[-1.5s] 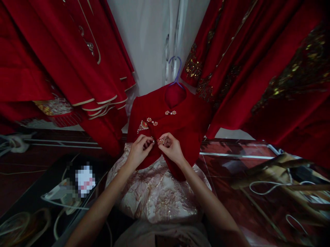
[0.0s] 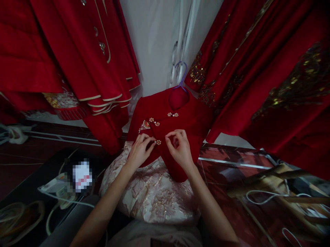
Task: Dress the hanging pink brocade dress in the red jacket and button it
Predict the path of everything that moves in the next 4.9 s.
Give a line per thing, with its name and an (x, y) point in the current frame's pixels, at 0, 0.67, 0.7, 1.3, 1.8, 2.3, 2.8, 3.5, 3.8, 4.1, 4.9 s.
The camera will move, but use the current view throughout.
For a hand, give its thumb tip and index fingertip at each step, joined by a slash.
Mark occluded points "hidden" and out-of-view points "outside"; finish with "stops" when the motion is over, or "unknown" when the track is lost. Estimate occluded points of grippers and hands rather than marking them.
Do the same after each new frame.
red jacket with flower clasps: (173, 128) (171, 133) (171, 132) (173, 131) (174, 129) (175, 129) (178, 129) (172, 134) (179, 106) (177, 104) (179, 114)
pink brocade dress: (154, 191) (154, 191) (154, 191) (154, 191) (154, 191) (154, 191) (154, 191) (154, 191) (154, 191) (154, 191) (162, 167)
left hand: (154, 143)/(156, 141) (155, 144)/(155, 144) (155, 144)/(155, 144) (158, 150)/(159, 149) (157, 124)/(157, 123) (161, 123)/(163, 122) (177, 116)/(176, 115) (160, 117)/(156, 118) (156, 112)/(152, 112) (160, 105)/(157, 104) (151, 101)/(145, 102)
right hand: (169, 138)/(167, 136) (164, 147)/(162, 144) (164, 147)/(162, 144) (162, 152)/(161, 147) (166, 147)/(166, 143) (165, 149)/(165, 145) (169, 154)/(168, 149) (165, 111)/(166, 105) (183, 105)/(195, 102) (205, 101)/(206, 102) (207, 97)/(208, 107)

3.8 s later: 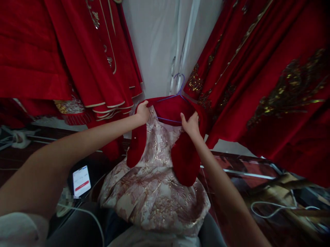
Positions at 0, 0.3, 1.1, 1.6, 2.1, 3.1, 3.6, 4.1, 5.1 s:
red jacket with flower clasps: (178, 113) (176, 112) (177, 121) (164, 123) stops
pink brocade dress: (156, 178) (156, 178) (162, 173) (161, 175) (162, 178) (163, 178) (164, 178) (164, 175) (163, 174)
left hand: (156, 118)/(152, 119) (160, 112)/(157, 111) (152, 108)/(146, 109) (145, 109)/(145, 107) (152, 129)/(151, 129) (172, 136)/(172, 136) (175, 135)/(173, 137) (149, 116)/(148, 117) (147, 104)/(150, 108)
right hand: (181, 113)/(193, 110) (202, 108)/(204, 110) (204, 105)/(206, 114) (208, 112)/(209, 115) (200, 132)/(203, 134) (222, 123)/(222, 124) (217, 112)/(213, 114) (205, 108)/(205, 111) (204, 109)/(204, 113)

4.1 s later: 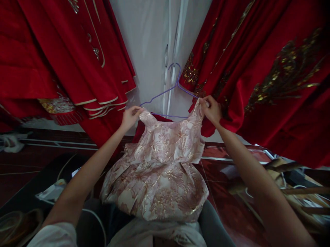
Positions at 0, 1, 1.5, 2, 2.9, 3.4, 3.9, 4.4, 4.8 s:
red jacket with flower clasps: (160, 118) (160, 118) (160, 117) (126, 143) (157, 104) (159, 106) (166, 108) (173, 109) (174, 110)
pink brocade dress: (161, 169) (160, 168) (163, 166) (165, 167) (168, 167) (162, 167) stops
left hand: (144, 111)/(143, 112) (141, 98)/(145, 103) (146, 122)/(145, 123) (143, 131)/(142, 130) (161, 87)/(158, 90) (158, 100)/(155, 100) (157, 99)/(151, 100) (161, 101)/(157, 103) (160, 103)/(158, 104)

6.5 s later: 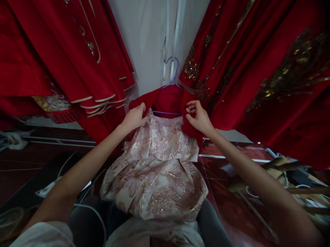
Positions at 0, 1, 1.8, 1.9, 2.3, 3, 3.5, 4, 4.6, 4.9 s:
red jacket with flower clasps: (168, 102) (170, 110) (169, 111) (169, 111) (169, 111) (169, 111) (170, 114) (165, 123) (169, 126) (170, 124)
left hand: (147, 118)/(146, 112) (163, 118)/(159, 115) (165, 119)/(166, 117) (164, 119)/(165, 117) (166, 120)/(167, 119) (138, 131)/(135, 127) (135, 131)/(138, 120) (166, 161)/(164, 138) (154, 141)/(158, 143) (145, 126)/(143, 123)
right hand: (188, 116)/(188, 108) (166, 116)/(168, 113) (167, 116)/(168, 115) (166, 117)/(168, 115) (166, 117)/(170, 114) (193, 127)/(192, 130) (197, 141)/(200, 119) (205, 120)/(202, 123) (159, 132)/(155, 122) (155, 129)/(157, 128)

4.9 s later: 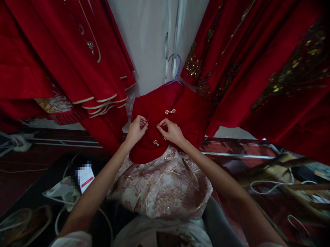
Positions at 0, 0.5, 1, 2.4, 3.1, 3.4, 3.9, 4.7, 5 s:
left hand: (148, 125)/(146, 121) (150, 117)/(149, 118) (149, 117)/(150, 118) (157, 148)/(155, 144) (155, 143)/(154, 142) (152, 146)/(152, 144) (151, 145)/(151, 140) (147, 143)/(147, 140) (153, 147)/(155, 143)
right hand: (158, 128)/(160, 126) (156, 117)/(152, 116) (156, 120)/(151, 119) (199, 147)/(194, 144) (172, 142)/(170, 141) (171, 143)/(171, 140) (153, 140)/(154, 138) (166, 134)/(167, 126) (168, 133)/(169, 127)

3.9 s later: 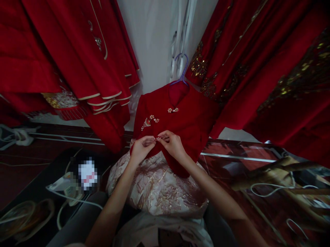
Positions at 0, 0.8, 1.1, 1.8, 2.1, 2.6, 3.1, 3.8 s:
left hand: (156, 143)/(155, 139) (152, 141)/(152, 138) (158, 145)/(159, 142) (160, 143)/(159, 142) (161, 144)/(159, 142) (160, 143)/(159, 142) (156, 126)/(157, 121) (169, 115)/(171, 110)
right hand: (158, 139)/(158, 137) (172, 133)/(173, 125) (174, 132)/(175, 126) (166, 143)/(165, 135) (164, 146)/(163, 139) stops

